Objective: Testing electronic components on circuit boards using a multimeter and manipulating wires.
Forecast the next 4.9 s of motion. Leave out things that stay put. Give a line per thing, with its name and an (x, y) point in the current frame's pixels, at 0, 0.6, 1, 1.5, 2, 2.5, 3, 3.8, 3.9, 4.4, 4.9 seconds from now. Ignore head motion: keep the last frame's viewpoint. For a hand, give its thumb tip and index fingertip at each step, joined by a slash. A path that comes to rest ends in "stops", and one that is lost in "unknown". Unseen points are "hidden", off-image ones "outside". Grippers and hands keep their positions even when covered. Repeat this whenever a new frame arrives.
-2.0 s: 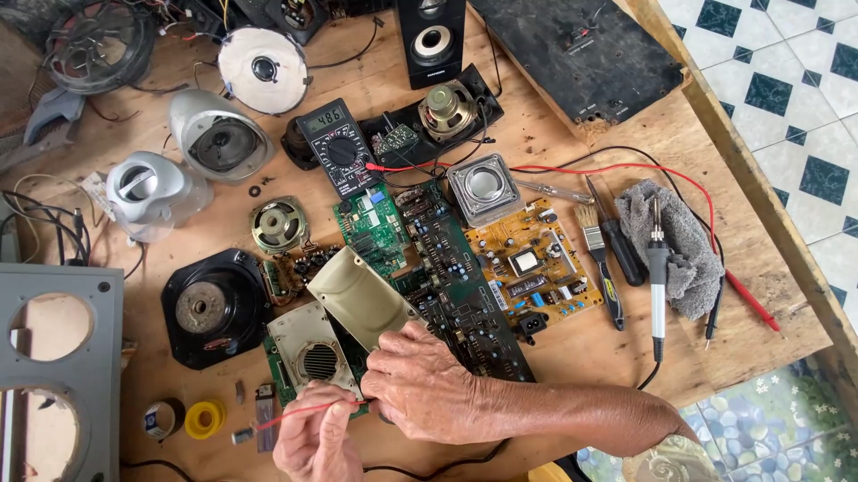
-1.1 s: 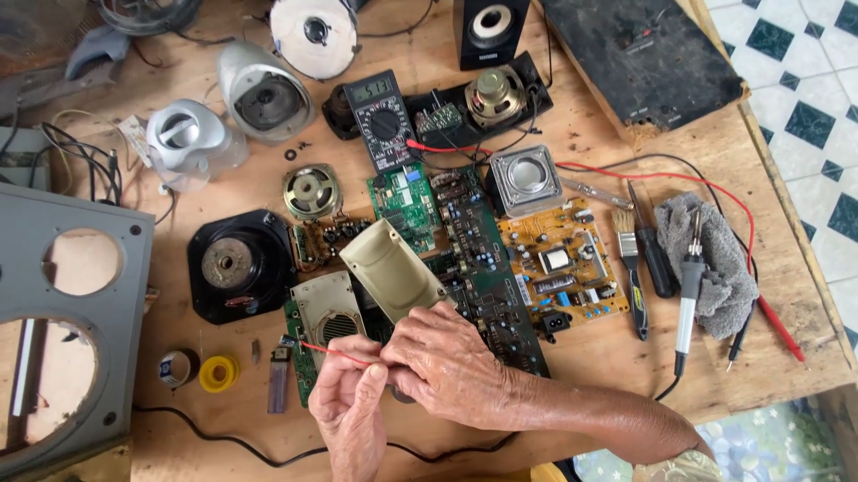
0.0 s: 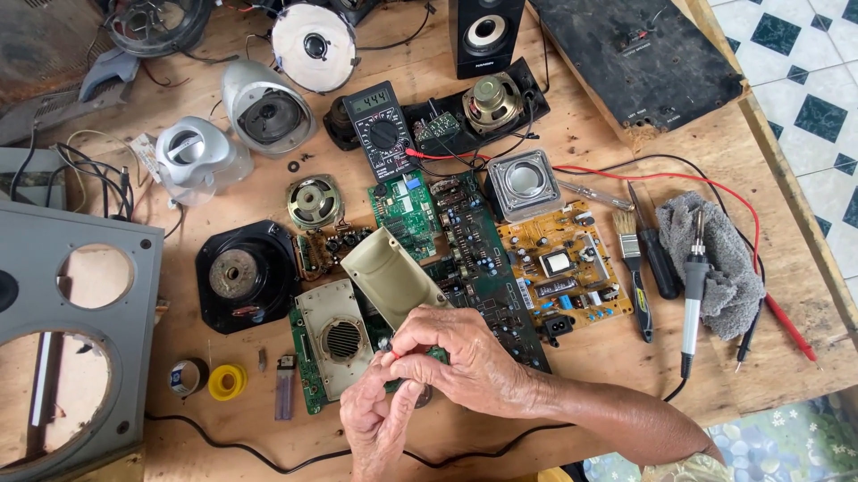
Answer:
short red wire with capacitor: (389, 357) (382, 424) (384, 376) (384, 360) (391, 352) (411, 331) (423, 304) (464, 243) (467, 237) (478, 181) (479, 162)
left hand: (411, 382)/(403, 357) (409, 399)/(406, 383) (408, 385)/(405, 371) (422, 383)/(408, 366) (439, 378)/(439, 374) (417, 397)/(426, 400) (394, 405)/(406, 408) (413, 302)/(414, 308) (419, 297)/(420, 300) (425, 263)/(434, 267) (428, 252)/(446, 259)
right hand: (389, 361)/(394, 364) (396, 385)/(380, 394) (387, 372)/(383, 374) (385, 361)/(391, 370) (387, 369)/(401, 372) (406, 346)/(413, 351) (418, 311)/(424, 322) (470, 263)/(452, 266) (478, 247)/(457, 257) (475, 201)/(457, 211) (466, 184)/(447, 194)

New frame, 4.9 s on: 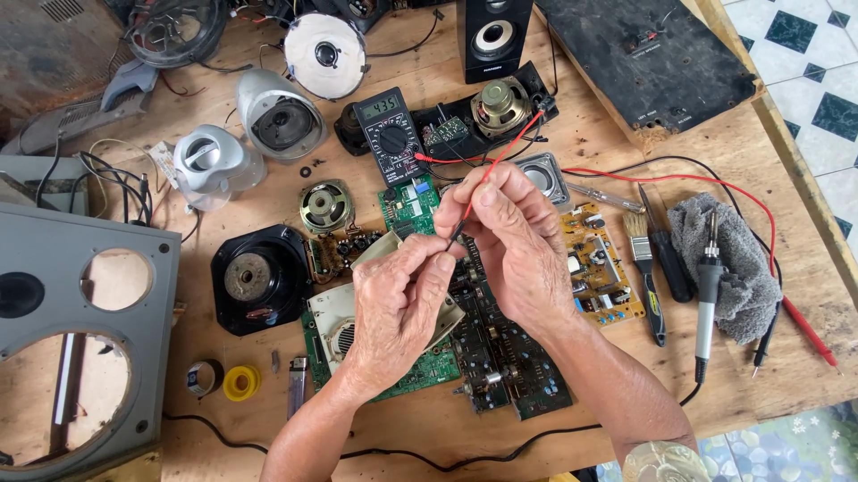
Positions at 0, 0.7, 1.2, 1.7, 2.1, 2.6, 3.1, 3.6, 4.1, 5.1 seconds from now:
short red wire with capacitor: (493, 166) (506, 156) (508, 153) (509, 152) (515, 159) (533, 155) (494, 167) (494, 182) (440, 229) (352, 335)
left hand: (443, 255)/(460, 262) (460, 256)/(474, 270) (468, 259)/(481, 260) (475, 273)/(497, 253) (480, 291)/(504, 254) (476, 258)/(480, 242) (448, 242)/(454, 233) (438, 278)/(445, 258) (437, 338)/(454, 324) (408, 377)/(402, 427)
right hand: (481, 187)/(461, 198) (503, 178)/(479, 193) (508, 165)/(481, 178) (504, 167)/(487, 193) (514, 178)/(495, 206) (532, 175)/(505, 197) (482, 208)/(478, 205) (472, 233)/(465, 233) (432, 299)/(432, 306) (378, 349)/(392, 359)

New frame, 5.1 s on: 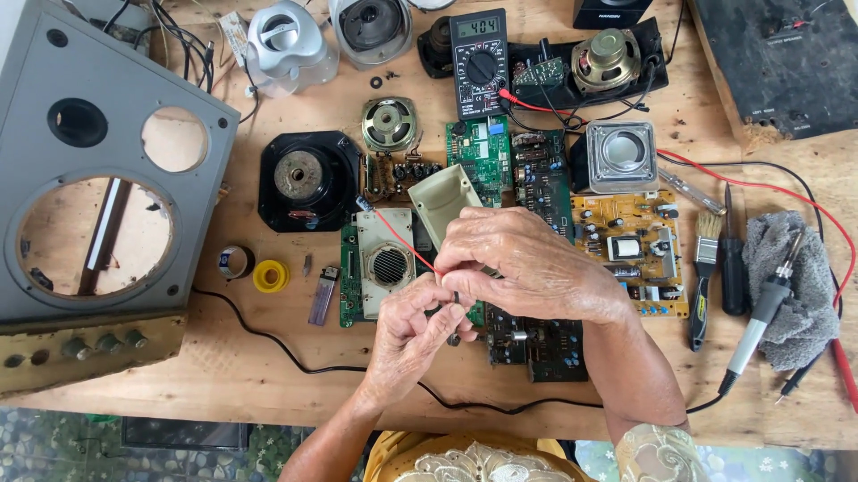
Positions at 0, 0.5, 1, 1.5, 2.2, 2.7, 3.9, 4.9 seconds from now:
short red wire with capacitor: (413, 252) (412, 260) (408, 266) (404, 274) (407, 271) (409, 297) (399, 313) (398, 266)
left hand: (457, 308)/(438, 353) (459, 306)/(467, 291) (442, 294)/(450, 283) (452, 294)/(453, 290) (446, 289)/(462, 278) (446, 299)/(445, 293) (435, 314)/(445, 298) (429, 286)/(451, 286)
right hand: (442, 271)/(449, 286) (443, 270)/(448, 276) (442, 271)/(450, 286) (439, 282)/(429, 284) (440, 279)/(432, 282) (438, 288)/(450, 299) (433, 301)/(418, 297) (431, 268)/(426, 275)

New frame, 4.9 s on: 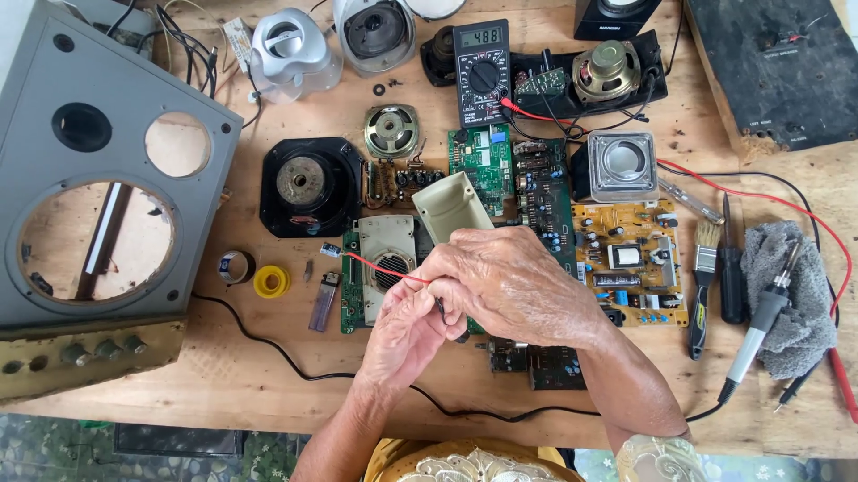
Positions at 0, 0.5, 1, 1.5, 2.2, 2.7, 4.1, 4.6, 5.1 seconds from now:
short red wire with capacitor: (399, 274) (402, 263) (402, 253) (406, 236) (417, 210) (414, 205) (414, 221) (406, 232) (397, 253)
left hand: (431, 294)/(452, 294) (434, 299)/(437, 291) (431, 299)/(437, 289) (433, 300)/(441, 289) (433, 298)/(434, 264) (436, 293)/(446, 314) (436, 300)/(458, 286) (445, 299)/(466, 294) (451, 302)/(458, 316)
right hand: (434, 278)/(428, 284) (434, 275)/(444, 280) (432, 271)/(442, 271) (423, 249)/(420, 265) (417, 227)/(416, 246) (420, 221)/(410, 232) (419, 234)/(421, 248) (415, 246)/(414, 253) (414, 265)/(417, 275)

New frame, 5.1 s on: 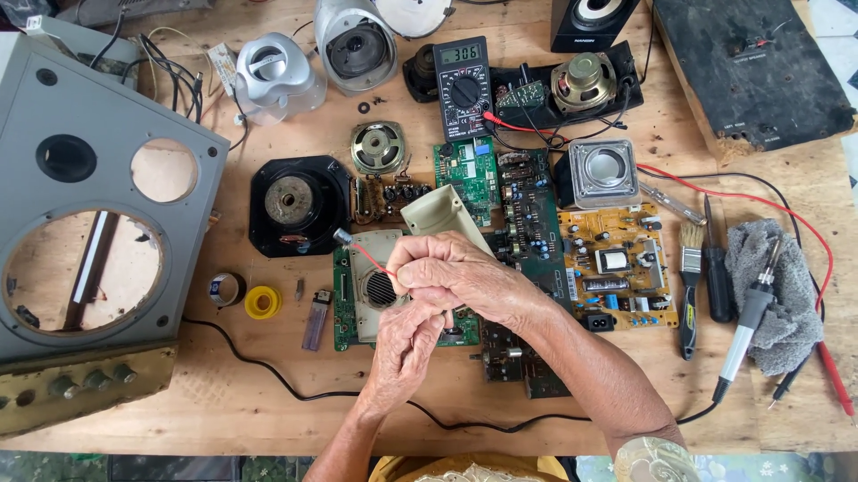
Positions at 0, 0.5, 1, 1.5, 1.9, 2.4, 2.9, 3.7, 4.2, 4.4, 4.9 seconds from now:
short red wire with capacitor: (382, 269) (386, 261) (386, 263) (396, 254) (396, 297) (392, 290) (368, 287) (380, 250) (390, 243) (392, 236) (393, 230)
left hand: (439, 315)/(447, 329) (445, 310)/(458, 321) (439, 314)/(457, 328) (436, 318)/(456, 325) (427, 316)/(445, 315) (431, 311)/(441, 316) (370, 285)/(389, 263) (382, 248)/(407, 236) (388, 237)/(417, 220) (392, 227)/(422, 213) (402, 220)/(427, 213)
right hand: (398, 280)/(402, 291) (399, 270)/(401, 284) (402, 269)/(399, 284) (411, 265)/(400, 277) (420, 300)/(420, 303) (426, 296)/(425, 300) (418, 297)/(418, 297) (419, 286)/(410, 291) (422, 288)/(416, 289) (422, 293)/(416, 291) (417, 287)/(414, 284)

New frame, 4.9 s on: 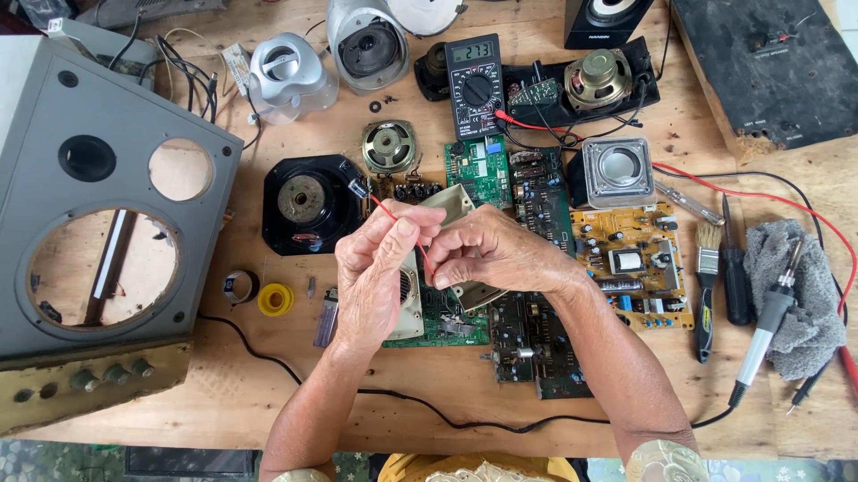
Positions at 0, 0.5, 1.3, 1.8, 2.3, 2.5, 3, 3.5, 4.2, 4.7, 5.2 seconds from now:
short red wire with capacitor: (406, 229) (418, 232) (470, 244) (471, 251) (480, 247) (480, 249) (419, 239) (407, 240) (410, 247) (415, 244) (430, 254)
left hand: (415, 219)/(441, 212) (423, 221)/(452, 215) (493, 246)/(518, 263) (485, 253)/(511, 267) (489, 253)/(514, 269) (491, 255)/(516, 266) (419, 235)/(447, 208) (398, 230)/(423, 201) (393, 239)/(406, 219) (400, 234)/(413, 218) (440, 255)/(446, 253)
right hand: (430, 285)/(426, 282) (454, 259)/(448, 250) (468, 220)/(462, 203) (563, 173)/(556, 174) unknown

